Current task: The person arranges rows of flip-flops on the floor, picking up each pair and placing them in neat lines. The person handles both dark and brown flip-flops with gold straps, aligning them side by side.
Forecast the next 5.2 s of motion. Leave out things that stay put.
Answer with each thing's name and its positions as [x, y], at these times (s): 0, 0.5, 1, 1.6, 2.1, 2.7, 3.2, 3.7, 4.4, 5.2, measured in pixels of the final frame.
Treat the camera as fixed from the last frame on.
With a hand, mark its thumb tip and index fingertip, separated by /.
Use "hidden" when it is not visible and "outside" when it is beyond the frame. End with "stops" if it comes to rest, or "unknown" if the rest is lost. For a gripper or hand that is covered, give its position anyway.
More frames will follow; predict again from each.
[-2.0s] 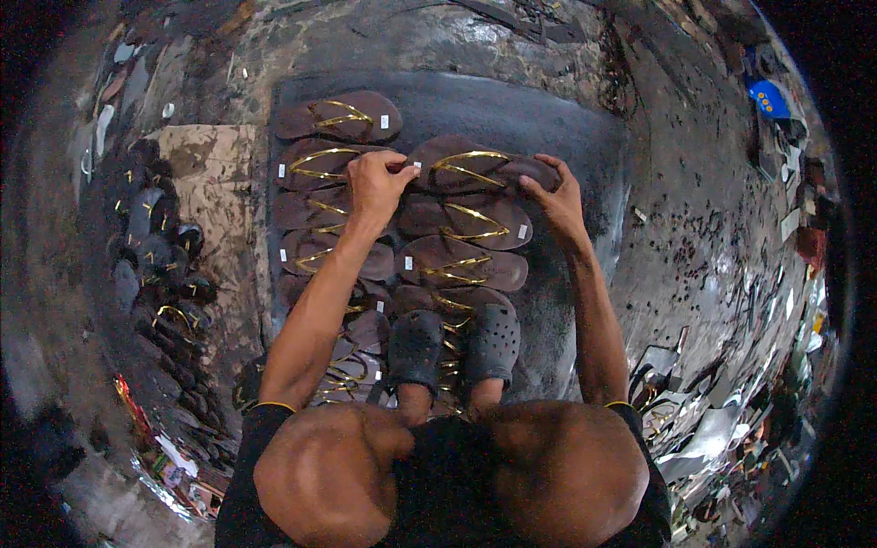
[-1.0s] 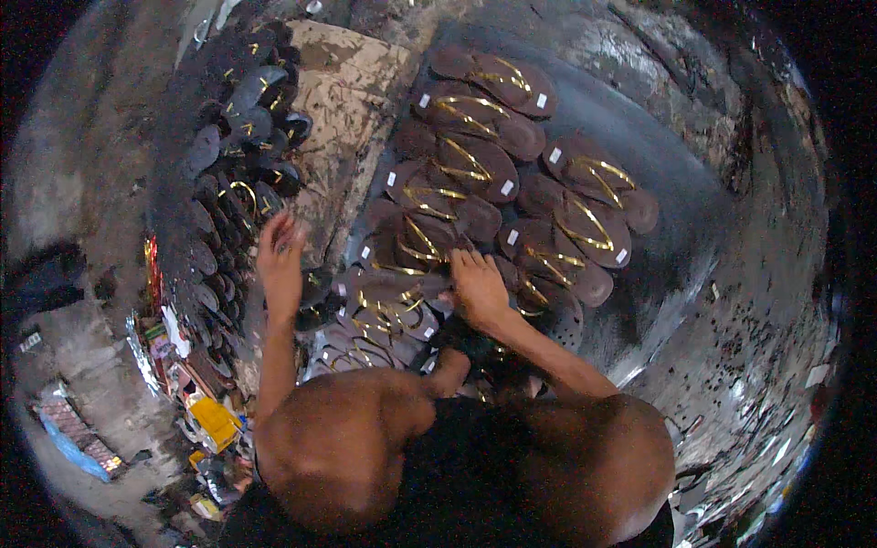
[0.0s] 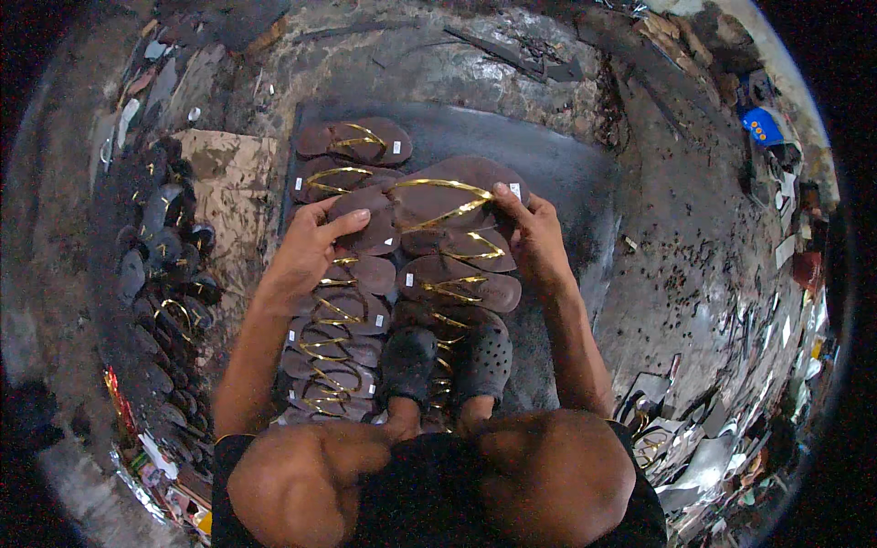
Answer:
brown flip-flop with gold straps: [428, 205] [478, 110] [479, 160] [481, 159] [476, 150] [503, 177] stops
brown flip-flop with gold straps: hidden hidden hidden hidden hidden hidden hidden hidden outside [492, 536]
left hand: [368, 215]/[371, 204] [424, 90]/[419, 87] [425, 149]/[408, 143] [458, 166]/[463, 136] [454, 172]/[461, 134] [156, 415]/[166, 410] [214, 297]/[241, 277] [560, 429]/[560, 415] outside/[383, 543] [504, 544]/[514, 534]
right hand: [501, 187]/[488, 197] [557, 125]/[547, 125] [527, 168]/[534, 156] [505, 184]/[501, 141] [512, 175]/[533, 140] outside [260, 517]/[262, 511] [211, 472]/[211, 469] outside outside

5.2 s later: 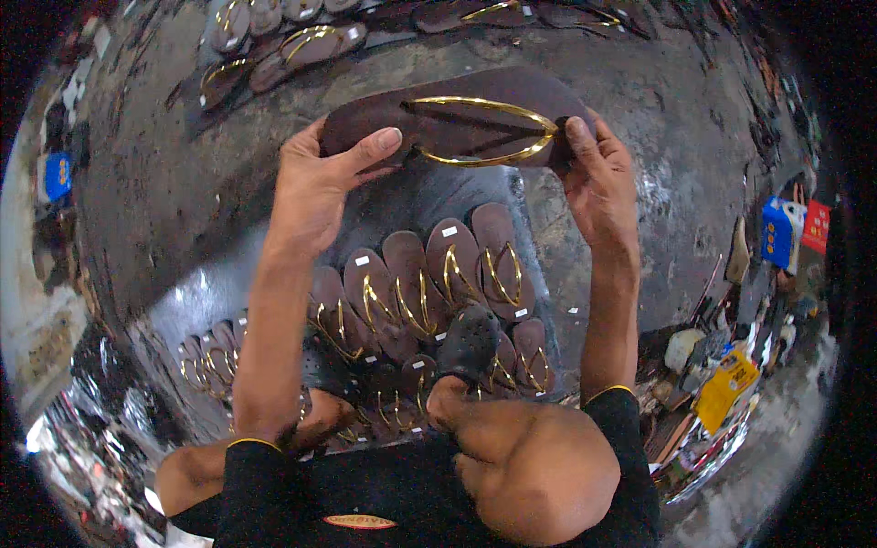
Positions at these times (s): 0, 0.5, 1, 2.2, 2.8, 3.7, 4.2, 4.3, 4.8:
brown flip-flop with gold straps: [459, 123] [428, 188] [426, 197] [443, 184] [437, 184] [429, 197] stops
brown flip-flop with gold straps: hidden hidden hidden hidden [515, 447] [607, 279] hidden hidden hidden
brown flip-flop with gold straps: hidden hidden hidden hidden [533, 439] [633, 276] hidden hidden hidden
left hand: [393, 141]/[385, 119] [372, 221]/[355, 212] [369, 229]/[354, 223] [390, 219]/[394, 174] [392, 217]/[392, 172] [227, 185]/[229, 157] [178, 456]/[162, 445] [219, 493]/[204, 484] [380, 531]/[366, 537]
right hand: [578, 126]/[559, 110] [492, 179]/[496, 164] [489, 185]/[496, 177] [588, 420]/[599, 414] [516, 475]/[544, 445] [640, 305]/[646, 297] [493, 135]/[486, 107] [485, 137]/[473, 112] [410, 119]/[398, 99]

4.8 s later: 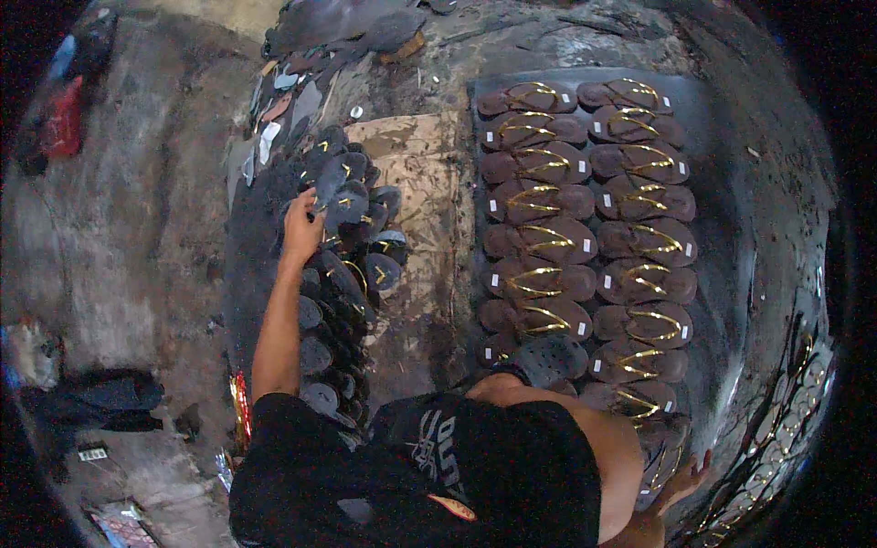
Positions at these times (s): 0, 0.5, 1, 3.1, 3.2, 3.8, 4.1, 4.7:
brown flip-flop with gold straps: hidden hidden hidden [532, 539] [532, 539] [532, 539] [539, 542] outside
dark-soled flip-flop with gold straps: [345, 284] [356, 285] [611, 259] [571, 190] stops
left hand: [325, 218]/[319, 194] [339, 268]/[343, 253] [377, 273]/[387, 256] [696, 423]/[708, 412] [696, 424]/[707, 412] [672, 444]/[701, 447] [678, 444]/[703, 450] [578, 513]/[598, 509]
right hand: [697, 458]/[709, 452] [714, 417]/[729, 409] [709, 432]/[723, 426] [667, 484]/[671, 487] [667, 483]/[670, 487] [660, 479]/[666, 495] [651, 521]/[651, 532] [562, 535]/outside

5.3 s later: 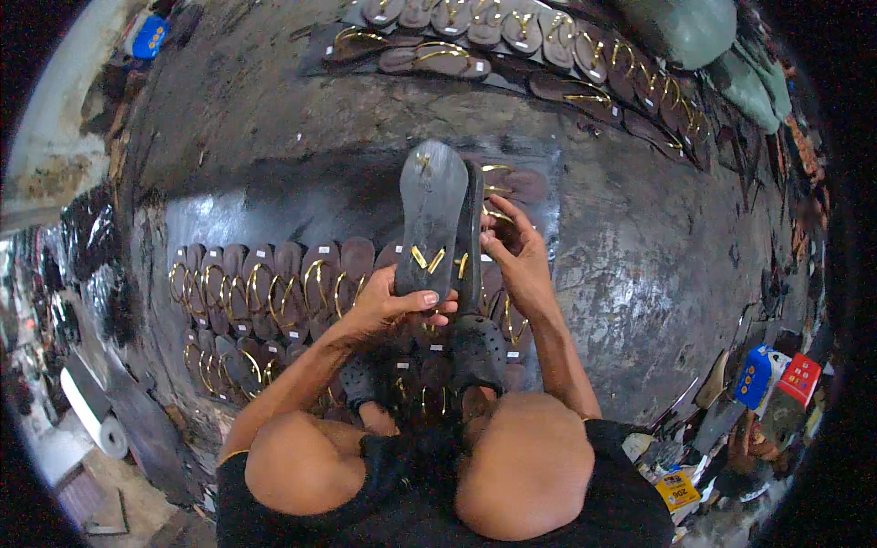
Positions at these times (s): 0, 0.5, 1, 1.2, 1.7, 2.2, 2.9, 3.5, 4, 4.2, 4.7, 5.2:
brown flip-flop with gold straps: [430, 226] [354, 246] [337, 259] [338, 262] [284, 193] [362, 215] [363, 220] [360, 223] [348, 214] stops
brown flip-flop with gold straps: [470, 240] [449, 370] stops
left hand: [434, 295]/[442, 278] [348, 344]/[362, 314] [322, 345]/[313, 269] [299, 252]/[307, 211] [306, 210]/[301, 194] [312, 221]/[302, 212] [314, 227]/[303, 215] [327, 244]/[323, 212] [212, 366]/[202, 354] [225, 390]/[215, 380] [267, 485]/[255, 487] [263, 490]/[266, 491]
right hand: [480, 238]/[491, 201] [471, 311]/[474, 259] [330, 240]/[339, 193] [332, 252]/[334, 205] [343, 171]/[342, 152] [413, 220]/[420, 195] [412, 221]/[423, 206] [414, 222]/[425, 203] [359, 249]/[355, 229] [365, 246]/[358, 228] [361, 222]/[355, 207] [370, 217]/[365, 201]

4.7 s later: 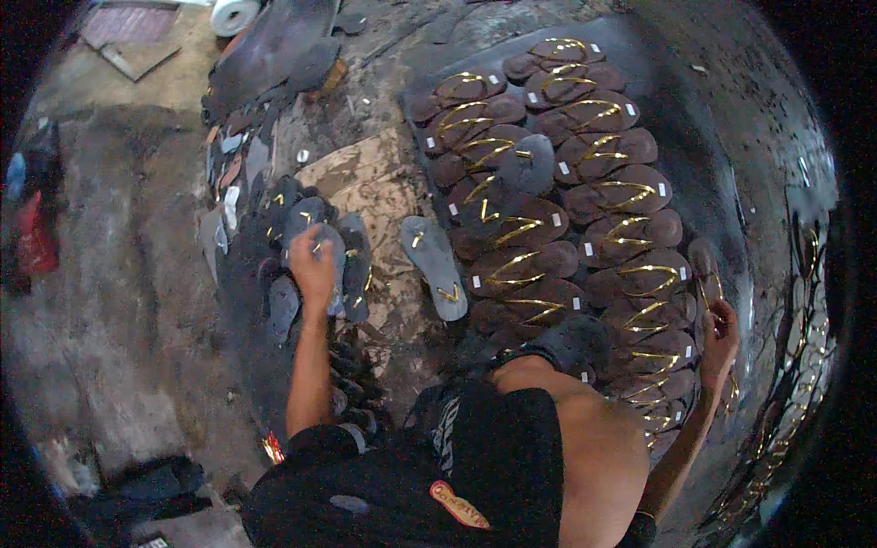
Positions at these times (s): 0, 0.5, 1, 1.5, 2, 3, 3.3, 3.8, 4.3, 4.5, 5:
brown flip-flop with gold straps: [330, 267] [329, 269] [344, 283] [386, 307] [372, 307] [293, 223] [674, 252] [735, 271] [743, 282] [773, 302] [725, 285]
dark-soled flip-flop with gold straps: [356, 266] [356, 266] [372, 282] [409, 314] [398, 306] [357, 274] hidden hidden hidden hidden hidden
left hand: [328, 242]/[316, 228] [314, 236]/[311, 237] [342, 295]/[331, 277] [380, 328]/[375, 314] [382, 343]/[380, 328] [278, 235]/[257, 214] [638, 238]/[680, 240] [745, 230]/[760, 183] [747, 250]/[764, 213] [778, 258]/[783, 236] [717, 239]/[722, 223]
right hand: [706, 311]/[713, 297] [703, 309]/[711, 295] [694, 305]/[700, 292] [584, 299]/[585, 277] [425, 312]/[397, 276] [494, 248]/[491, 224] [678, 284]/[708, 219] [727, 334]/[740, 298] [727, 342]/[732, 326] [768, 359]/[776, 350] [727, 320]/[736, 313]

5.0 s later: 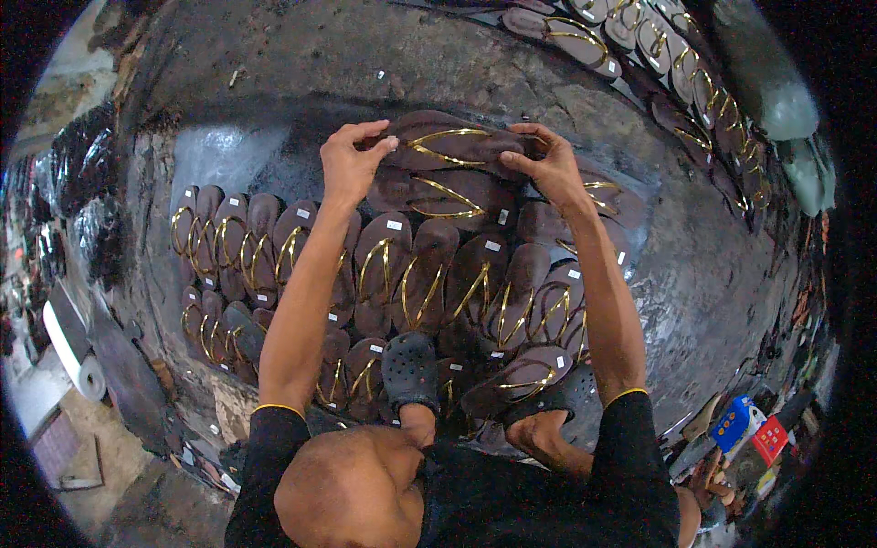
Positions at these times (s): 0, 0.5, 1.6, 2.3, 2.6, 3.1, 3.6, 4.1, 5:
brown flip-flop with gold straps: [517, 381] [517, 381] [517, 394] [307, 158] [263, 153] [269, 154] [305, 171] [310, 174] [253, 194]
brown flip-flop with gold straps: [459, 144] [470, 152] [478, 147] [478, 147] [478, 147] [478, 147] [478, 147] [478, 147] hidden
left hand: [394, 141]/[383, 124] [425, 162]/[431, 111] [468, 376]/[471, 301] [259, 201]/[258, 192] [195, 205]/[201, 191] [219, 156]/[219, 139] [268, 170]/[253, 161] [272, 172]/[258, 160] [156, 374]/[143, 358]
right hand: [503, 158]/[508, 133] [506, 164]/[515, 139] [571, 369]/[578, 353] [381, 117]/[385, 128] [355, 95]/[343, 92] [354, 144]/[357, 125] [364, 175]/[382, 164] [371, 181]/[385, 167] [259, 243]/[251, 219]

